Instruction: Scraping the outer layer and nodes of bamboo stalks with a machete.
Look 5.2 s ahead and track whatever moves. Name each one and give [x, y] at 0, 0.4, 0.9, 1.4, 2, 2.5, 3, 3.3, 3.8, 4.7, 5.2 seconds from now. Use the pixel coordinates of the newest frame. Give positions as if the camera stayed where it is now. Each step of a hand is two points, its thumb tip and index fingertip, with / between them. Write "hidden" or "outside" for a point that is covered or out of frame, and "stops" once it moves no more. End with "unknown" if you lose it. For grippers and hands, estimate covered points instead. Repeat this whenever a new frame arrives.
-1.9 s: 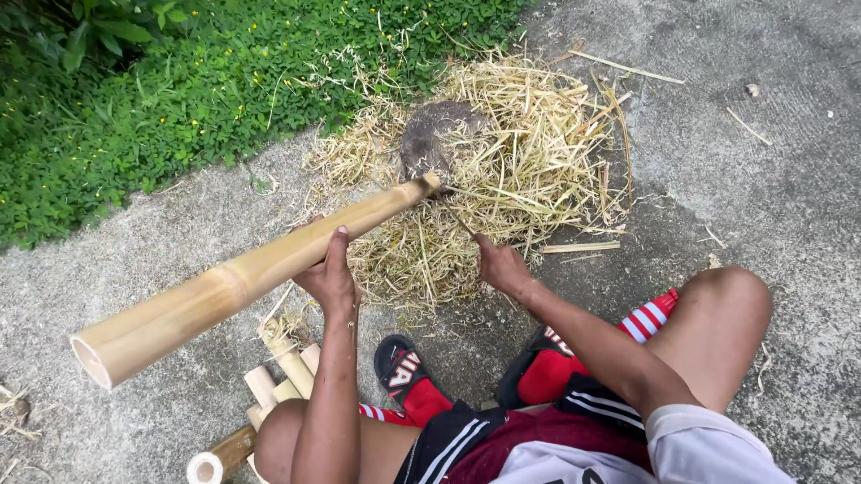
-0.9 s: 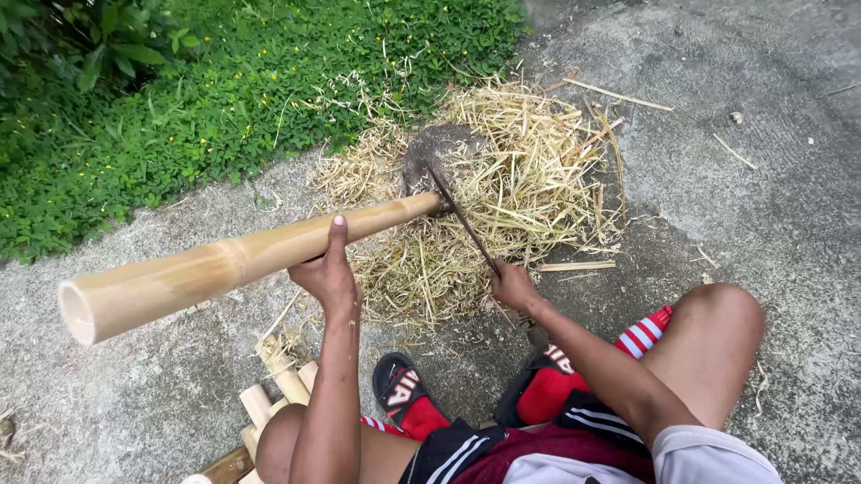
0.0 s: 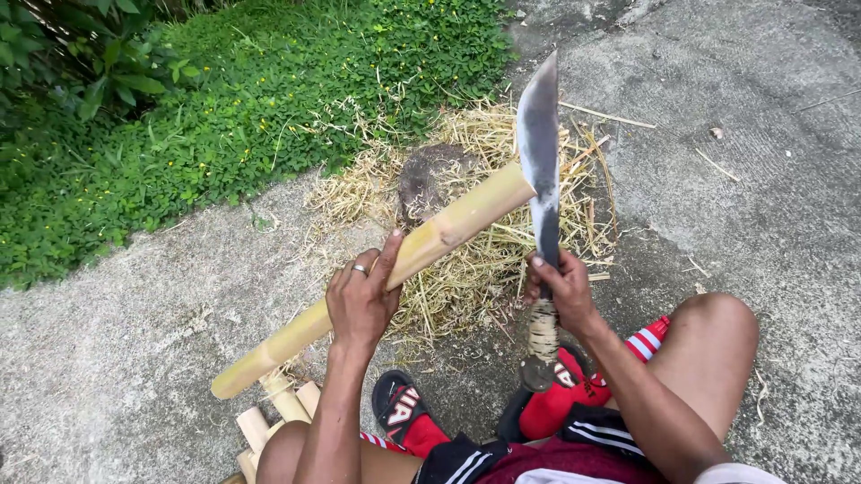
machete with a wrapped handle: [543, 215] [584, 182] [530, 195] [534, 201] [588, 190] [581, 205] [585, 208] [599, 213] [527, 261] [405, 250] [364, 266]
pale yellow scraped bamboo tube: [383, 273] [385, 280] [387, 273] [327, 297] [377, 280] [382, 289] [384, 284] [392, 269] [359, 241] [394, 247] [401, 245]
left hand: [395, 283]/[398, 236] [401, 293]/[396, 249] [389, 286]/[391, 247] [354, 278]/[369, 233] [397, 275]/[419, 258] [438, 291]/[459, 275] [441, 287]/[467, 281] [448, 280]/[452, 276] [393, 246]/[340, 214] [377, 306]/[318, 285] [376, 318]/[325, 293]
right hand: [535, 263]/[528, 266] [546, 243]/[548, 203] [514, 294]/[504, 251] [533, 277]/[526, 280] [559, 266]/[555, 230] [538, 290]/[541, 269] [542, 290]/[545, 264] [543, 302]/[552, 276] [515, 327]/[511, 306] [462, 325]/[457, 294] [451, 323]/[443, 296]

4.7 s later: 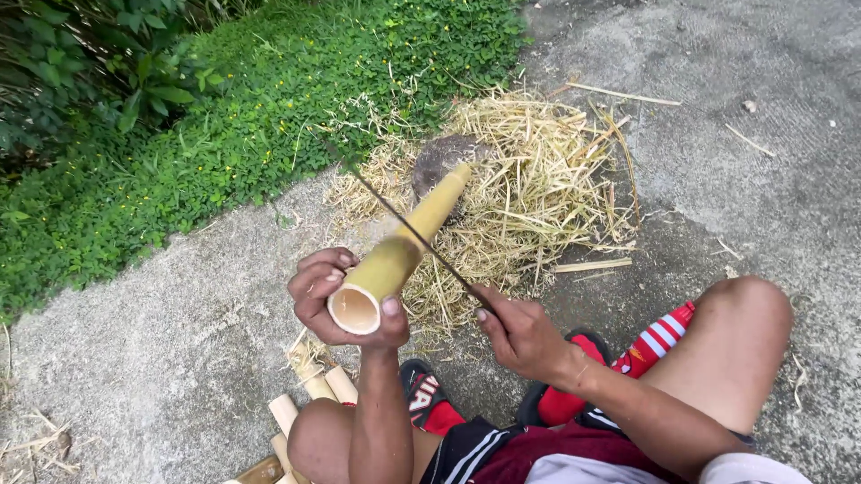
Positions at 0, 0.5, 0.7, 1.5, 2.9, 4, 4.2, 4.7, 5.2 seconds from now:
machete with a wrapped handle: [424, 243] [384, 260] [430, 236] [435, 233] [433, 231] [396, 257] [393, 255] [378, 260] [484, 231]
pale yellow scraped bamboo tube: [408, 242] [415, 240] [413, 241] [402, 244] [392, 241] [380, 231] [381, 234] [385, 233] [362, 232]
left hand: [391, 300]/[335, 281] [391, 312]/[343, 289] [385, 311]/[338, 291] [367, 305]/[327, 290] [342, 289]/[299, 288] [345, 281]/[295, 277] [343, 280]/[294, 277] [350, 300]/[300, 278] [376, 223]/[324, 222]
right hand: [483, 317]/[477, 286] [471, 315]/[462, 288] [472, 290]/[470, 272] [479, 277]/[475, 275] [471, 275]/[465, 265] [458, 306]/[452, 281] [453, 297]/[445, 279] [449, 301]/[444, 278] [505, 276]/[501, 279]

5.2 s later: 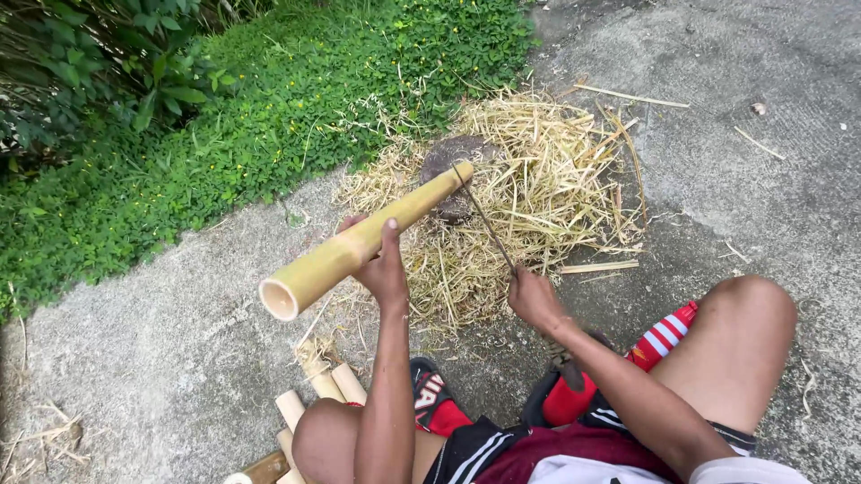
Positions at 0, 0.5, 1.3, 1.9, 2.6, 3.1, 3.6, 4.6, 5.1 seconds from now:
machete with a wrapped handle: [494, 235] [522, 289] [531, 296] [505, 290] [501, 261] [375, 272] [423, 231] [425, 242] [405, 243]
pale yellow scraped bamboo tube: [374, 234] [203, 278] [304, 251] [316, 239] [353, 236] [377, 256] [370, 255] [361, 251] [359, 250]
left hand: [388, 225]/[337, 223] [271, 256]/[167, 302] [340, 247]/[273, 228] [331, 242]/[284, 220] [353, 238]/[297, 207] [319, 315]/[285, 293] [304, 315]/[268, 297] [279, 287]/[237, 296] [274, 285]/[234, 301]
right hand: [515, 280]/[511, 282] [533, 319]/[531, 319] [533, 313]/[536, 317] [510, 314]/[510, 318] [508, 292]/[504, 284] [437, 321]/[423, 290] [456, 279]/[454, 265] [462, 282]/[459, 268] [453, 282]/[449, 267]

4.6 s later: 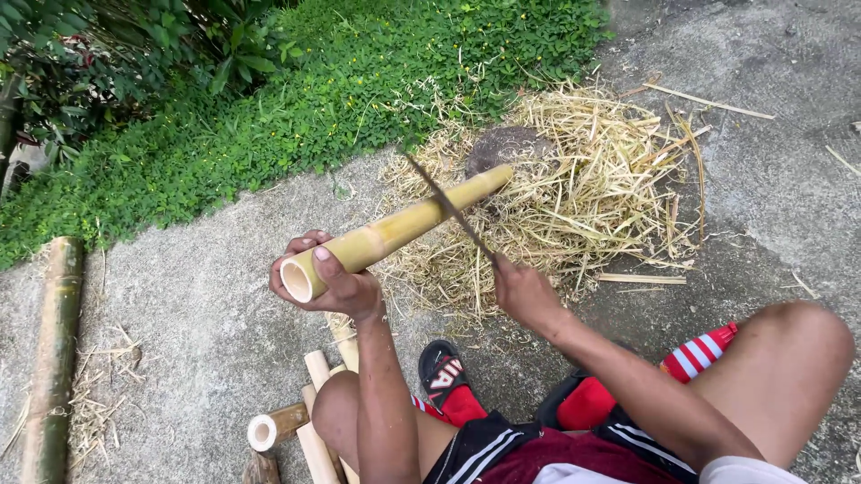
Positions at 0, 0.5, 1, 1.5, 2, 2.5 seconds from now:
machete with a wrapped handle: [465, 226] [446, 224] [427, 248] [450, 221] [417, 257] [547, 248]
pale yellow scraped bamboo tube: [400, 229] [399, 227] [392, 229] [398, 225] [393, 230] [230, 339]
left hand: [319, 253]/[281, 256] [315, 251]/[278, 260] [313, 243]/[276, 262] [311, 244]/[278, 264] [312, 245]/[273, 266] [75, 395]/outside
right hand: [497, 270]/[497, 257] [488, 269]/[487, 254] [481, 284]/[479, 265] [496, 263]/[494, 249] [481, 294]/[475, 275] [557, 279]/[553, 275]

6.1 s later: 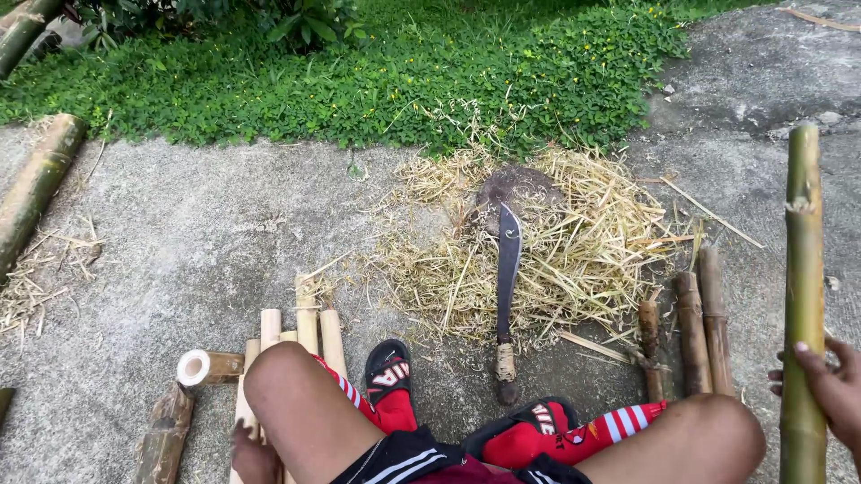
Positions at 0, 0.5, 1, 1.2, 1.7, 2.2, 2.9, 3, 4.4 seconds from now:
machete with a wrapped handle: [506, 293] [506, 293] [506, 293] [514, 305] [516, 302] [516, 301] [468, 242] [461, 236] [455, 239]
green bamboo tube: [803, 316] [570, 208] [429, 230] [411, 227] [429, 183] [447, 195] [449, 240] [450, 238] [448, 233]
left hand: [254, 412]/[224, 410] [499, 316]/[462, 228] [456, 173]/[420, 149] [398, 144]/[351, 134] [361, 121]/[330, 113] [410, 153]/[373, 139] [414, 229]/[399, 221] [421, 233]/[403, 225] [417, 247]/[403, 238]
right hand: [799, 348]/[822, 343] [576, 183]/[557, 180] [489, 304]/[506, 277] [496, 367]/[524, 335] [511, 344]/[519, 330] [503, 348]/[505, 350] [487, 312]/[486, 291] [481, 305]/[479, 287] [480, 307]/[484, 298]

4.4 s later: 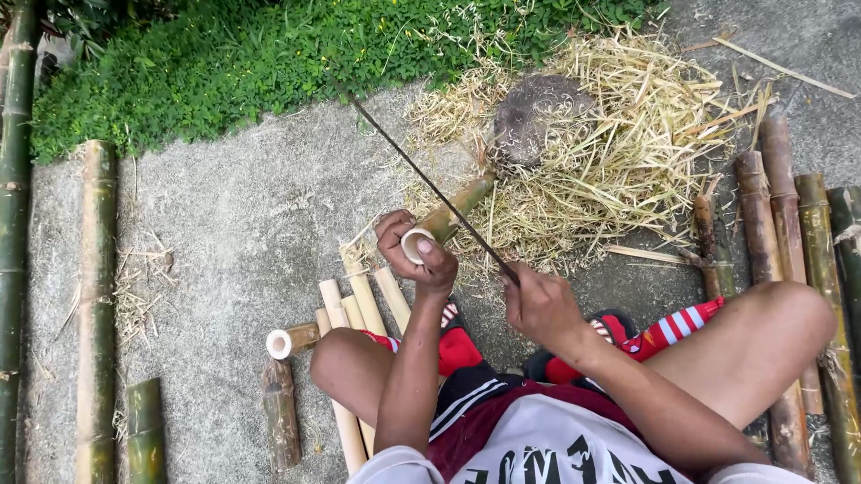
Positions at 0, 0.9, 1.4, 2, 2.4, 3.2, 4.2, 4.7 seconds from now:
machete with a wrapped handle: [460, 218] [462, 240] [466, 229] [485, 226] [475, 217] [443, 226] [453, 212] [465, 215]
left hand: [420, 238]/[407, 226] [423, 241]/[408, 228] [422, 242]/[408, 229] [411, 254]/[398, 237] [407, 233]/[389, 231] [418, 248]/[404, 234] [420, 251]/[404, 227] [417, 255]/[406, 231]
right hand: [505, 278]/[508, 266] [509, 294]/[509, 281] [513, 301]/[515, 284] [526, 290]/[523, 280] [512, 296]/[511, 266] [496, 287]/[493, 264] [500, 290]/[492, 272] [499, 288]/[494, 275]

